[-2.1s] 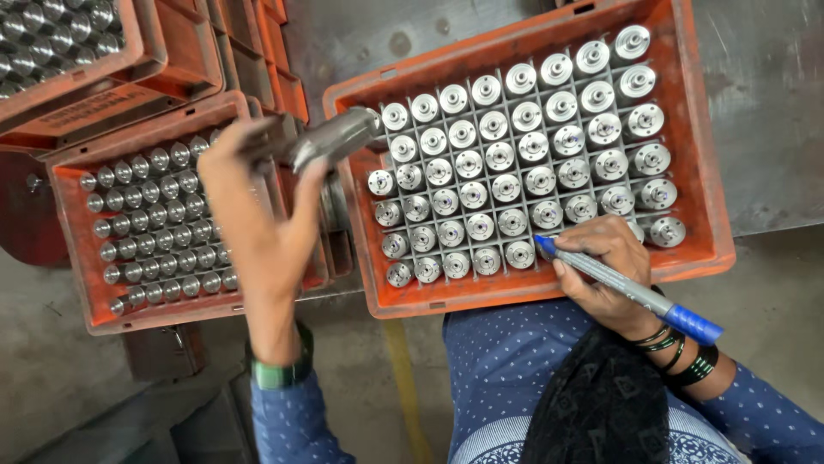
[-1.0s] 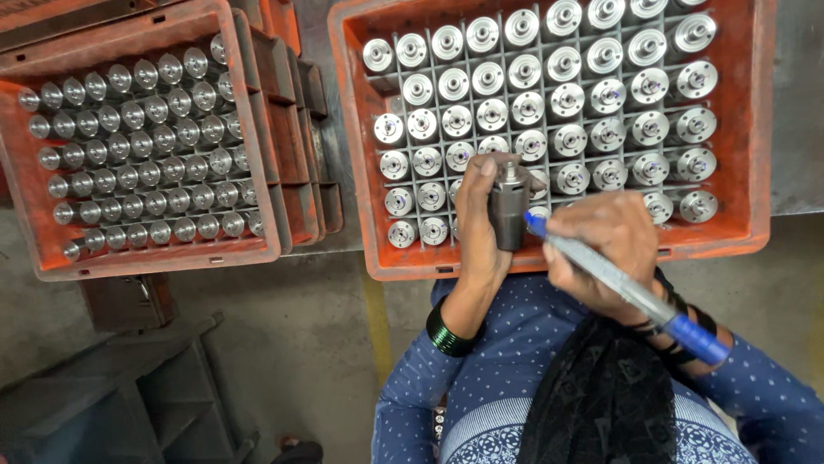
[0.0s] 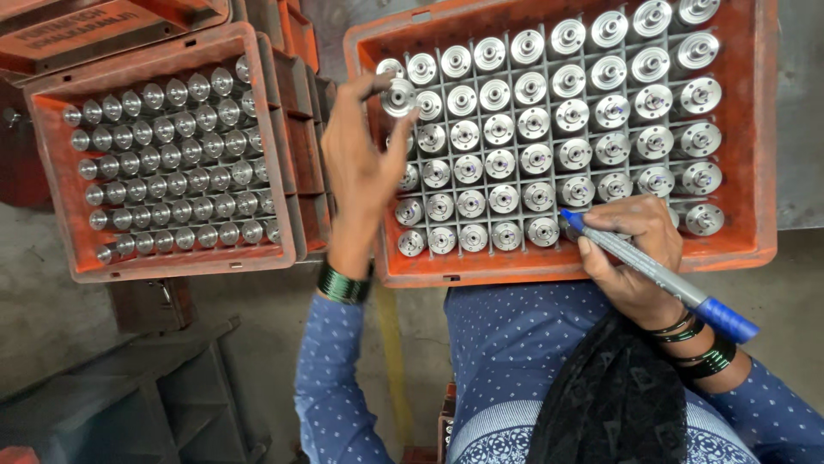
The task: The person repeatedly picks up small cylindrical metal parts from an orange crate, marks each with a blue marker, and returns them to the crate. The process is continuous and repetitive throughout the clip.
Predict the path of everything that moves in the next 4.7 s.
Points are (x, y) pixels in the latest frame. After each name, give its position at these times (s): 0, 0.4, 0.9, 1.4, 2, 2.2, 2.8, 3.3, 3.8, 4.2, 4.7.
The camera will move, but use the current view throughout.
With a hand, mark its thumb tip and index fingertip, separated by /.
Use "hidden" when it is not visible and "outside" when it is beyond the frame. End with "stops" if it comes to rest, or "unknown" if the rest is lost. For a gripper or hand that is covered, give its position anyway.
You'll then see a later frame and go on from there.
blue marker pen: (657, 275) (655, 275) (655, 273) (659, 274) (625, 287) (631, 295) (618, 305) (655, 272) (653, 273) (658, 275) (635, 303)
cylindrical metal part: (406, 143) (406, 143) (405, 139) (447, 181) (515, 220) (517, 217) (510, 212) (400, 142) (405, 145) (408, 147) (412, 149)
cylindrical metal part: (431, 139) (431, 139) (431, 139) (431, 139) (431, 139) (431, 139) (431, 139) (431, 139) (444, 137) (391, 141) (514, 211)
left hand: (415, 114)/(383, 85) (393, 123)/(379, 84) (401, 151)/(399, 122) (420, 144)/(455, 143) (502, 193)/(525, 183) (491, 175)/(525, 175) (484, 171)/(508, 174) (414, 149)/(394, 125) (430, 140)/(458, 115) (390, 184)/(357, 126) (489, 179)/(521, 174)
right hand: (579, 233)/(601, 220) (575, 233)/(600, 220) (574, 233)/(601, 220) (576, 236)/(600, 221) (552, 241)/(566, 232) (555, 246)/(565, 239) (546, 257)/(559, 249) (572, 232)/(593, 221) (570, 236)/(594, 224) (573, 237)/(595, 224) (556, 260)/(571, 247)

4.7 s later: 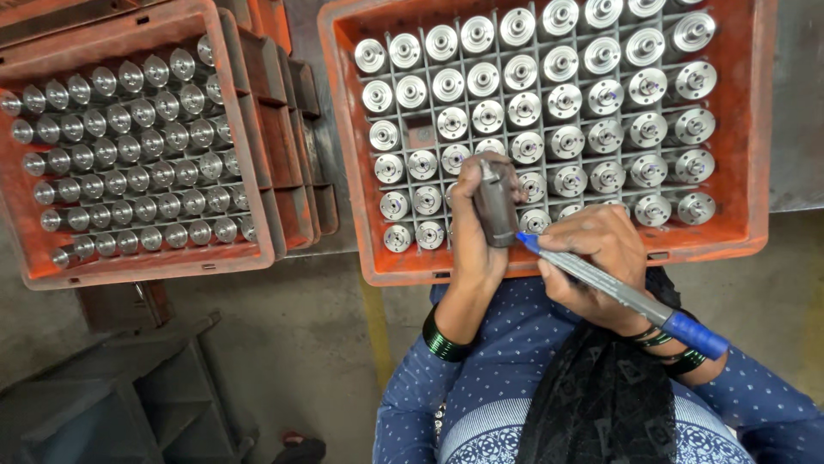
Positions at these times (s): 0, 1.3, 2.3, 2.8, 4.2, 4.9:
blue marker pen: (621, 294) (669, 268) (674, 260) (650, 293) (645, 296) (718, 242)
cylindrical metal part: (496, 202) (437, 148) (424, 139) (418, 134) stops
cylindrical metal part: (452, 122) (452, 122) (437, 131) (512, 211) (510, 215) (521, 211)
left hand: (467, 168)/(500, 162) (447, 160)/(412, 136) (409, 202)/(353, 109) (494, 176)/(501, 170) (480, 161)/(510, 168) (504, 181)/(508, 161)
right hand: (539, 251)/(555, 238) (581, 222)/(608, 213) (586, 224)/(613, 207) (563, 254)/(586, 242) (558, 256)/(574, 245) (631, 207)/(664, 197)

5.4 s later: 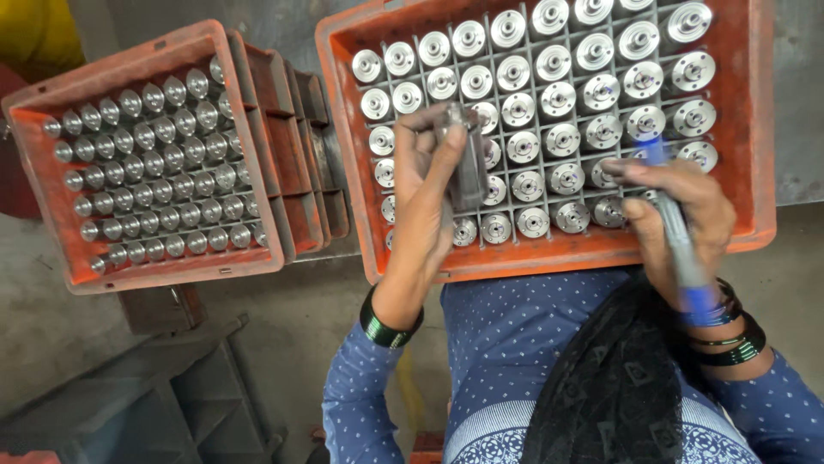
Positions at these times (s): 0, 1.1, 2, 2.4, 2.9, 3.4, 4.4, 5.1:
blue marker pen: (677, 235) hidden (737, 210) (650, 282) (620, 282) (629, 294) (635, 264) (686, 262)
cylindrical metal part: (484, 117) (474, 110) (465, 190) (506, 205) (512, 206) (509, 197) (500, 123) (513, 200)
left hand: (459, 131)/(451, 113) (482, 116)/(485, 79) (449, 157)/(471, 134) (489, 171)/(504, 161) (487, 163)/(511, 166) (489, 154)/(498, 148) (489, 133)/(513, 103) (491, 165)/(513, 163)
right hand: (622, 200)/(642, 176) (797, 119)/outside (702, 186)/(708, 136) (555, 236)/(570, 222) (543, 241)/(554, 227) (551, 251)/(559, 238) (572, 228)/(587, 216) (591, 226)/(611, 209)

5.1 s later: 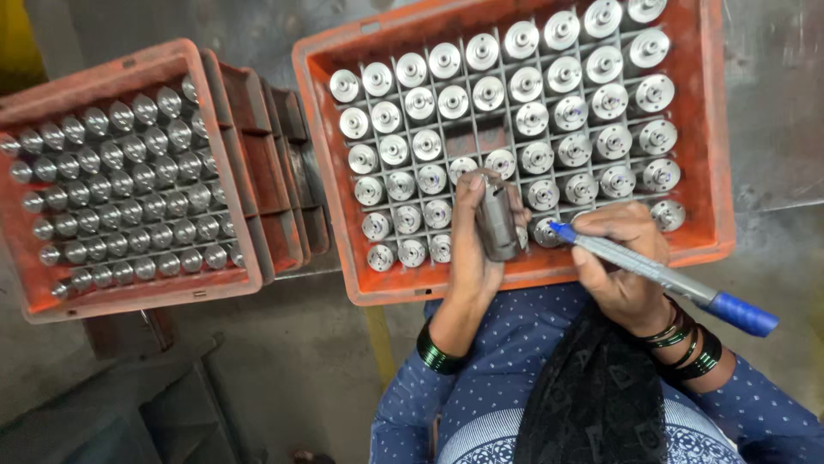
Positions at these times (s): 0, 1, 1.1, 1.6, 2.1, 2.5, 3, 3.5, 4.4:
blue marker pen: (662, 276) (596, 293) (587, 312) (637, 276) (625, 278) (652, 277) (615, 289) (596, 307) (650, 274)
cylindrical metal part: (496, 218) (490, 227) (488, 223) (466, 144) (428, 148) stops
cylindrical metal part: (532, 119) (532, 119) (532, 119) (532, 119) (526, 122) (461, 183) (490, 223) (490, 223) (524, 143)
left hand: (474, 183)/(494, 181) (457, 180)/(490, 183) (462, 180)/(483, 178) (464, 153)/(480, 123) (507, 122)/(546, 104) (448, 176)/(442, 130) (475, 190)/(494, 184) (467, 179)/(499, 183) (515, 149)/(521, 111)
right hand: (572, 242)/(590, 226) (528, 255)/(539, 246) (524, 261)/(535, 254) (560, 237)/(580, 227) (557, 237)/(579, 225) (572, 236)/(595, 223) (533, 246)/(548, 237) (529, 256)/(537, 248) (573, 230)/(597, 220)

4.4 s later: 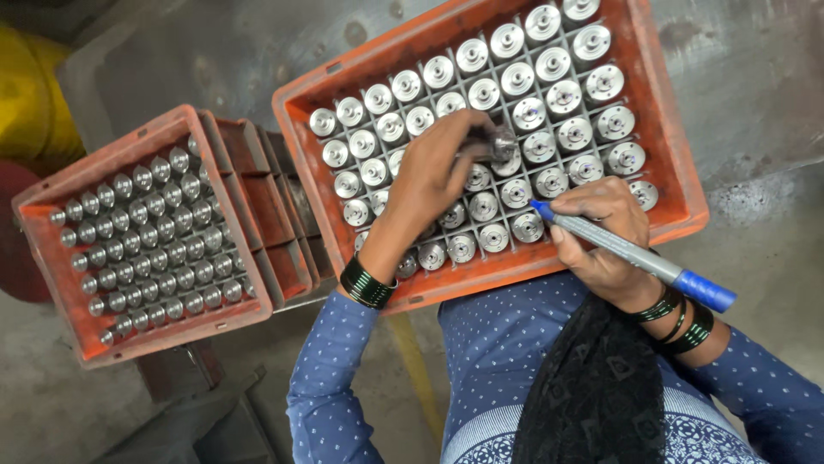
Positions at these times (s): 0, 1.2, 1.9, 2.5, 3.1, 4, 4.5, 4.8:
blue marker pen: (631, 253) (635, 260) (640, 256) (626, 286) (614, 290) (666, 228) (710, 231) (714, 232)
cylindrical metal part: (493, 146) hidden hidden (432, 152) stops
cylindrical metal part: (528, 113) (492, 132) (476, 136) (461, 140) stops
cylindrical metal part: (563, 98) (563, 98) (523, 111) (487, 218) (495, 225) (491, 129) stops
cylindrical metal part: (604, 82) (604, 82) (604, 82) (604, 82) (604, 82) (604, 82) (569, 96) (593, 64)
left hand: (486, 152)/(482, 117) (493, 141)/(503, 103) (507, 131)/(506, 91) (459, 183)/(489, 181) (465, 183)/(496, 184) (505, 147)/(487, 107) (550, 104)/(587, 77) (545, 132)/(502, 70)
right hand: (552, 221)/(571, 207) (551, 225)/(569, 211) (556, 223)/(577, 207) (544, 258)/(559, 243) (527, 250)/(539, 242) (580, 198)/(601, 181) (627, 197)/(650, 182) (633, 198)/(656, 178)

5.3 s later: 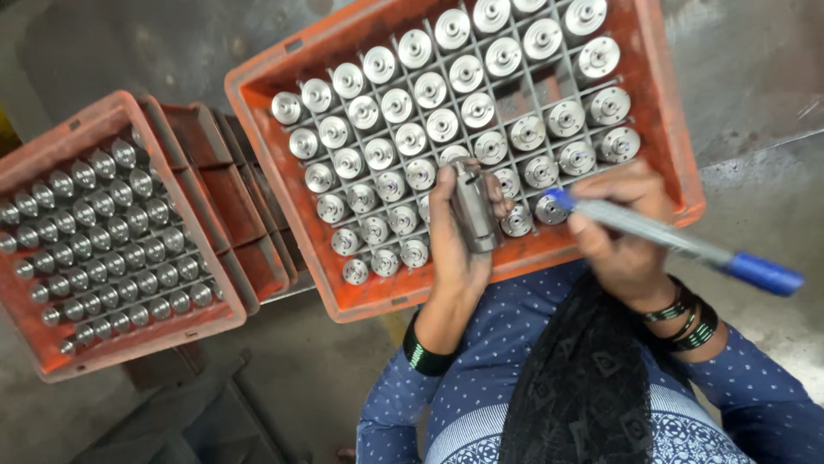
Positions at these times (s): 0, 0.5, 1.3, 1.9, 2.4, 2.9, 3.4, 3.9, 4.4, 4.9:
blue marker pen: (672, 240) (592, 299) (609, 298) (707, 218) (705, 230) (705, 239) (705, 216) (649, 256) (641, 271) (617, 289)
cylindrical metal part: (472, 206) (479, 215) (479, 218) (519, 180) (515, 113) (514, 102) (513, 91) stops
cylindrical metal part: (597, 57) (597, 57) (597, 57) (597, 57) (597, 57) (591, 66) (487, 157) (492, 205) (505, 205) (503, 204)
left hand: (441, 171)/(474, 171) (461, 181)/(482, 172) (440, 171)/(480, 177) (498, 144)/(513, 120) (521, 129)/(537, 80) (575, 70)/(620, 22) (459, 121)/(470, 97) (471, 169)/(489, 156) (469, 159)/(508, 155) (466, 158)/(494, 159)
right hand: (569, 215)/(593, 193) (514, 249)/(523, 241) (526, 259)/(536, 249) (618, 179)/(652, 166) (612, 182)/(646, 169) (611, 192)/(645, 177) (603, 205)/(620, 184) (554, 232)/(569, 219) (545, 223)/(559, 215) (536, 246)/(553, 234)

